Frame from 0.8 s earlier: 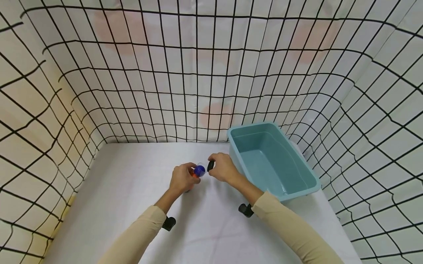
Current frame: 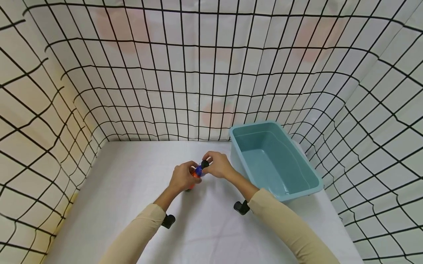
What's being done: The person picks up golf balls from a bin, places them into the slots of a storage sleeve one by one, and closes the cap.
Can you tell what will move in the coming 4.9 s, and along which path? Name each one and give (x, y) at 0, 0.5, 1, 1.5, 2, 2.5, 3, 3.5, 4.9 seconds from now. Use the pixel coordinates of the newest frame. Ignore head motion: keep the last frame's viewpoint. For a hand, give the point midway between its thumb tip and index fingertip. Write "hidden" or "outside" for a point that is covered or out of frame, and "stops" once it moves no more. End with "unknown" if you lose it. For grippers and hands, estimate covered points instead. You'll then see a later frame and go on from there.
clear sleeve of colored golf balls: (194, 177) (194, 178) (194, 177) (194, 177) (195, 177) (194, 177) (193, 177) (195, 177) (183, 163)
black round cap: (205, 164) (203, 166) (203, 166) (202, 167) (202, 167) (201, 166) (201, 167) (203, 168) (181, 152)
left hand: (203, 174) (203, 175) (203, 176) (202, 175) (203, 175) (202, 174) (202, 175) (203, 175) (187, 157)
right hand: (205, 166) (203, 167) (202, 167) (202, 168) (202, 168) (201, 167) (200, 168) (203, 168) (249, 149)

